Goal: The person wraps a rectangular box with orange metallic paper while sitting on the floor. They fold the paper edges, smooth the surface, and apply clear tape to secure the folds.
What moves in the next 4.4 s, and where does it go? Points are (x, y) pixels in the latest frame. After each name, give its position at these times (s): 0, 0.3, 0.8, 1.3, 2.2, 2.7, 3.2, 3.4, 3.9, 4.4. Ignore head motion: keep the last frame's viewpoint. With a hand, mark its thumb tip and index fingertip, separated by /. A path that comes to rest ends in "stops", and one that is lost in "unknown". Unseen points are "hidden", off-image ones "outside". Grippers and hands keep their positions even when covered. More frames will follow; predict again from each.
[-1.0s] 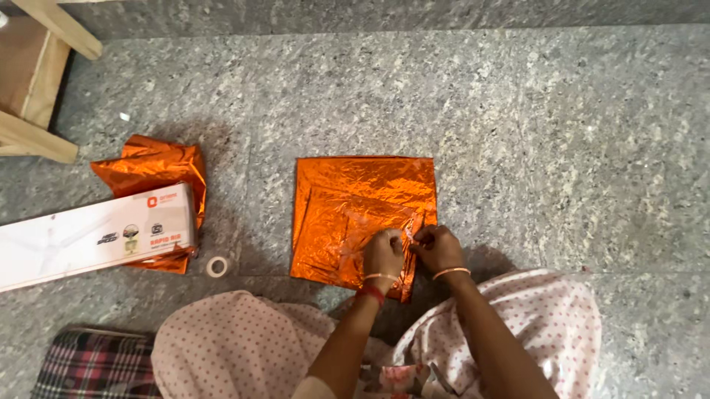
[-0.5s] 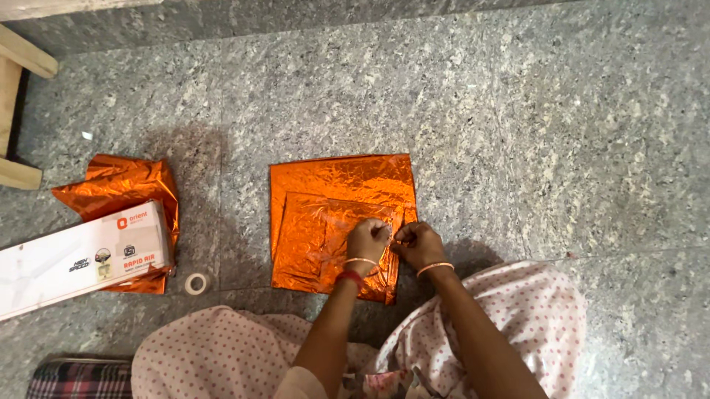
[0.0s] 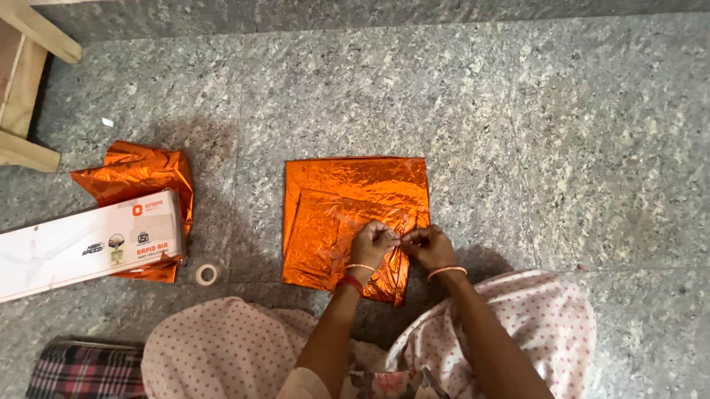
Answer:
strip of clear tape: (399, 239) (401, 237) (403, 239) (403, 248) (392, 252) (392, 251) (395, 252) (394, 252) (394, 253) (400, 250)
left hand: (390, 232)/(391, 231) (399, 245)/(398, 234) (399, 240)/(397, 238) (395, 253)/(394, 248) (395, 257)/(388, 250) (396, 258)/(389, 251) (396, 258)/(389, 251) (396, 258)/(389, 253) (395, 257)/(389, 252) (395, 249)/(391, 246)

